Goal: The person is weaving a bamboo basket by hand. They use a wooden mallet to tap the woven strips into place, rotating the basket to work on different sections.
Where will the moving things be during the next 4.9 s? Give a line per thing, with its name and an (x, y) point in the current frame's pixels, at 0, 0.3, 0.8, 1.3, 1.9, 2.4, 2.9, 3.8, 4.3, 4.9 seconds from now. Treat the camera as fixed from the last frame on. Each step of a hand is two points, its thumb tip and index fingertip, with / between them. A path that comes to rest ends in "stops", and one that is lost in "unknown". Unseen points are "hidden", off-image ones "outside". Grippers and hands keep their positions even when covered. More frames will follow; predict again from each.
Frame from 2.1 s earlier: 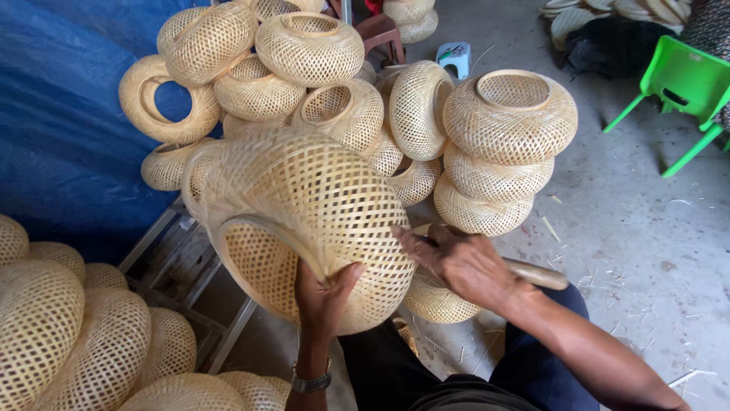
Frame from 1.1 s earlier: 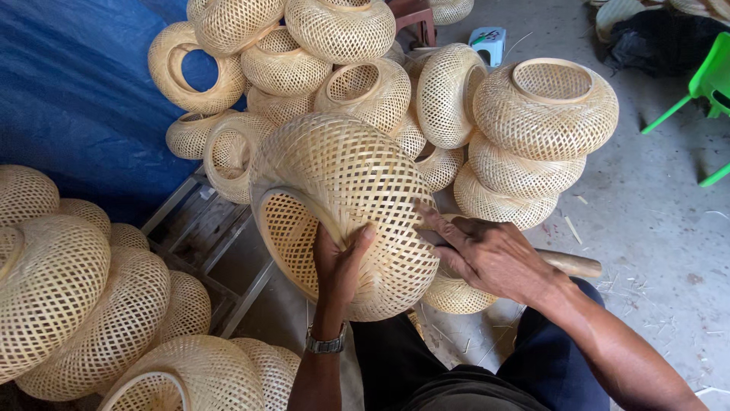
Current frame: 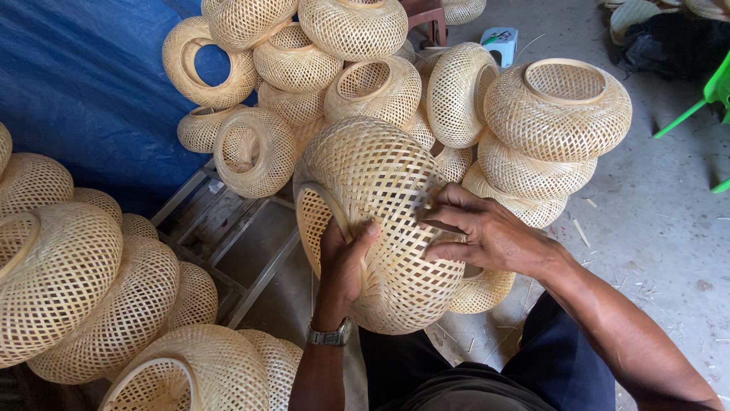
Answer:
round woven bamboo basket: (380, 223) (385, 224) (382, 215) (360, 205) (377, 220) (375, 226) (377, 224) (382, 225) (373, 206) (343, 184)
wooden-handled knife tool: (502, 240) (500, 238) (507, 241) (473, 293) (488, 260) (486, 269) (484, 278) (483, 276) (517, 280) (480, 279)
left hand: (373, 226)/(368, 202) (374, 228)/(372, 209) (373, 234)/(365, 205) (373, 238)/(352, 215) (362, 262)/(352, 230) (363, 277)/(354, 245) (369, 280)/(358, 245) (344, 260)/(355, 237) (365, 233)/(356, 211) (377, 239)/(347, 215)
right hand: (431, 262)/(418, 222) (429, 269)/(416, 230) (443, 237)/(439, 223) (424, 292)/(412, 263) (430, 255)/(430, 236) (422, 267)/(422, 246) (418, 281)/(416, 252) (425, 280)/(422, 250) (471, 261)/(457, 234) (440, 269)/(444, 214)

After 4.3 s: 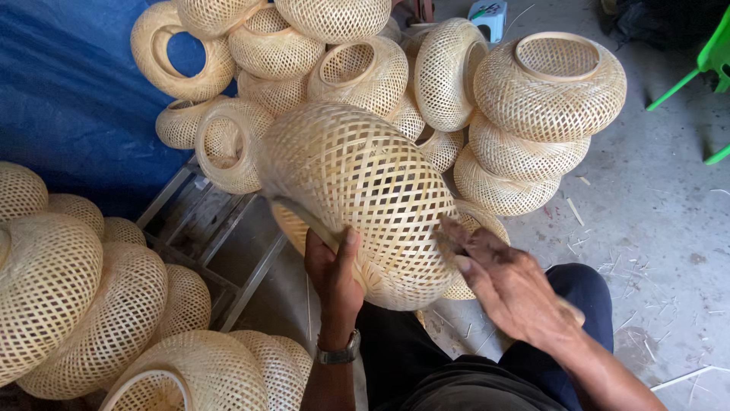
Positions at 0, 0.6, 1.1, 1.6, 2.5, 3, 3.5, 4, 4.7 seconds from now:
round woven bamboo basket: (357, 205) (323, 184) (322, 197) (354, 202) (311, 188) (344, 188) (341, 191) (332, 187) (324, 187)
wooden-handled knife tool: (511, 279) (472, 279) (486, 278) (482, 278) (475, 279) (492, 271) (506, 272) (522, 273) (517, 281)
left hand: (350, 235)/(340, 211) (362, 241)/(329, 217) (363, 241)/(328, 219) (352, 226)/(334, 200) (362, 236)/(329, 215) (336, 229)/(320, 205) (334, 225)/(319, 203) (338, 225)/(319, 204) (346, 225)/(321, 201)
right hand: (462, 260)/(447, 231) (430, 270)/(433, 212) (426, 259)/(423, 222) (499, 205)/(504, 166) (424, 256)/(422, 217) (455, 254)/(458, 212) (438, 267)/(441, 209) (438, 267)/(441, 205) (455, 263)/(425, 221)

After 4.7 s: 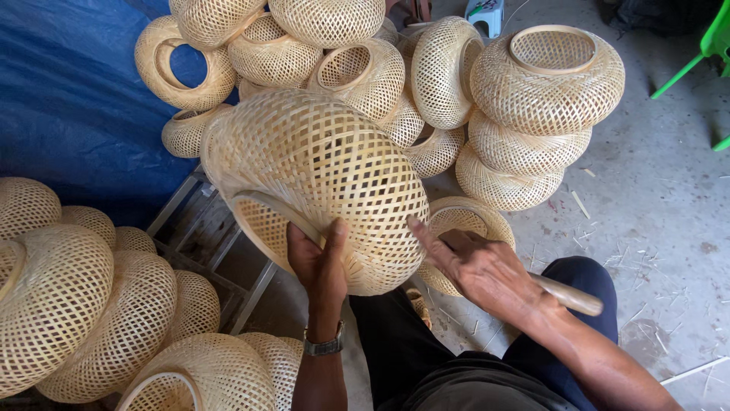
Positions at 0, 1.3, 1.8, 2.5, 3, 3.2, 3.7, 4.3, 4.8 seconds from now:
round woven bamboo basket: (317, 191) (361, 211) (368, 217) (377, 222) (386, 223) (386, 224) (387, 224) (353, 201) (326, 194)
wooden-handled knife tool: (511, 274) (481, 258) (480, 259) (473, 230) (481, 227) (477, 228) (472, 228) (487, 249) (463, 279)
left hand: (339, 227)/(316, 204) (334, 218)/(328, 198) (339, 218)/(332, 194) (339, 214)/(343, 193) (346, 208)/(355, 189) (346, 207)/(355, 191) (346, 207)/(355, 193) (334, 204)/(330, 192) (339, 221)/(315, 203)
right hand: (450, 259)/(418, 219) (430, 262)/(424, 237) (425, 266)/(428, 241) (431, 257)/(416, 237) (444, 251)/(411, 220) (439, 252)/(413, 223) (437, 251)/(418, 223) (438, 235)/(430, 213) (414, 241)/(420, 189)

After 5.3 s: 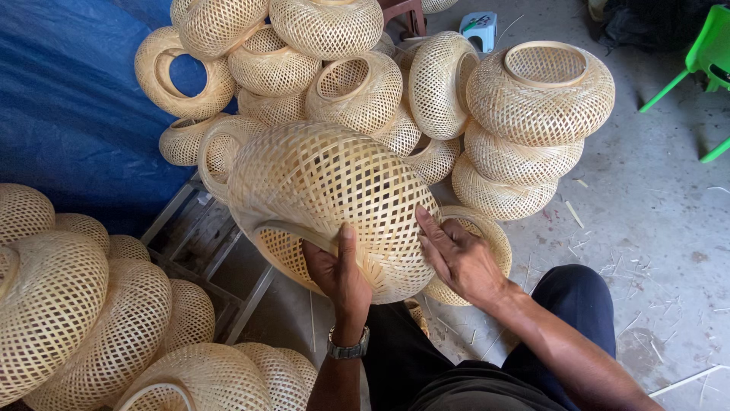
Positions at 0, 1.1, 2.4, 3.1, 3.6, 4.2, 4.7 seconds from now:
round woven bamboo basket: (334, 211) (344, 211) (342, 215) (309, 199) (299, 199) (347, 221) (366, 225)
wooden-handled knife tool: (470, 280) (509, 256) (517, 254) (531, 245) (531, 248) (495, 242) (516, 237)
left hand: (346, 231)/(324, 213) (336, 220)/(321, 201) (337, 221)/(319, 199) (344, 223)/(313, 201) (348, 224)/(317, 205) (332, 217)/(322, 196) (342, 213)/(339, 195)
right hand: (425, 247)/(422, 210) (434, 255)/(419, 198) (445, 248)/(428, 203) (430, 256)/(412, 190) (429, 251)/(413, 189) (446, 249)/(409, 230) (465, 247)/(433, 226)

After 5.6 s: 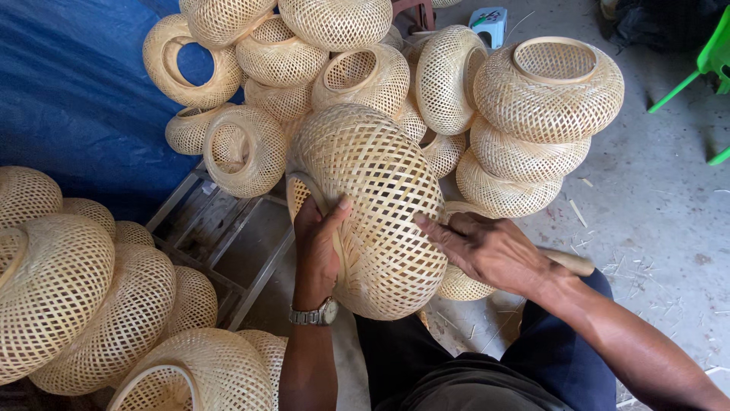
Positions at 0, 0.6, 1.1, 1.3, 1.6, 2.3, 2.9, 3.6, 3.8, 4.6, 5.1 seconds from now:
round woven bamboo basket: (366, 210) (366, 194) (357, 174) (372, 179) (378, 184) (388, 187) (425, 215) (408, 195) (408, 189) (369, 161) (349, 148)
wooden-handled knife tool: (511, 249) (545, 248) (487, 306) (516, 255) (526, 245) (534, 231) (572, 226) (552, 244) (542, 235) (540, 237) (556, 235)
left hand: (345, 203)/(340, 182) (366, 184)/(357, 164) (352, 182)/(334, 161) (339, 182)/(336, 165) (347, 186)/(343, 167) (360, 186)/(357, 164) (397, 184)/(406, 174) (371, 175)/(372, 160) (372, 172)/(373, 159) (376, 163)/(358, 139) (384, 167)/(359, 147)
right hand: (444, 252)/(416, 211) (483, 243)/(443, 206) (425, 296)/(407, 272) (466, 243)/(468, 193) (459, 233)/(457, 176) (474, 228)/(445, 193) (513, 246)/(465, 233) (513, 228)/(515, 190) (499, 226)/(500, 180) (466, 232)/(464, 171) (465, 227)/(457, 161)

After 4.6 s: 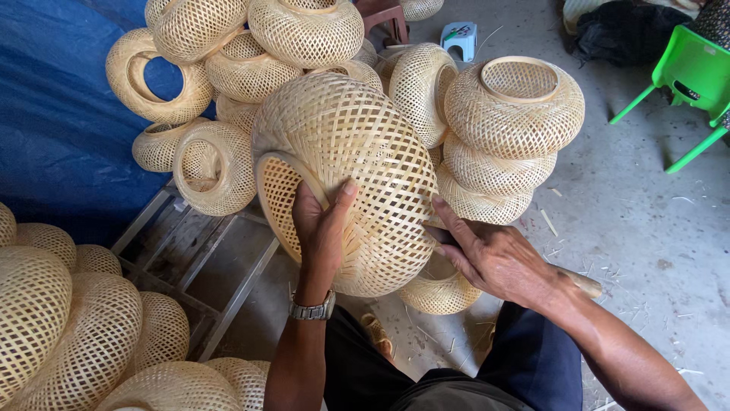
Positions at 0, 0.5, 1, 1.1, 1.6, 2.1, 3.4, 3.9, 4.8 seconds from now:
round woven bamboo basket: (344, 184) (324, 171) (321, 186) (328, 192) (358, 207) (342, 196) (333, 265) (328, 265) (328, 270)
wooden-handled knife tool: (513, 260) (528, 258) (504, 256) (497, 250) (503, 251) (518, 251) hidden hidden hidden
left hand: (351, 186)/(333, 161) (360, 190)/(334, 169) (344, 190)/(321, 171) (339, 190)/(322, 173) (338, 193)/(333, 174) (339, 194)/(328, 174) (347, 255)/(348, 246) (348, 260)/(348, 253) (353, 269)/(355, 262)
right hand: (442, 254)/(439, 194) (441, 249)/(432, 183) (442, 245)/(414, 205) (443, 244)/(412, 213) (455, 236)/(443, 198) (440, 252)/(425, 191) (434, 315)/(413, 226) (431, 315)/(412, 226) (426, 313)/(408, 228)

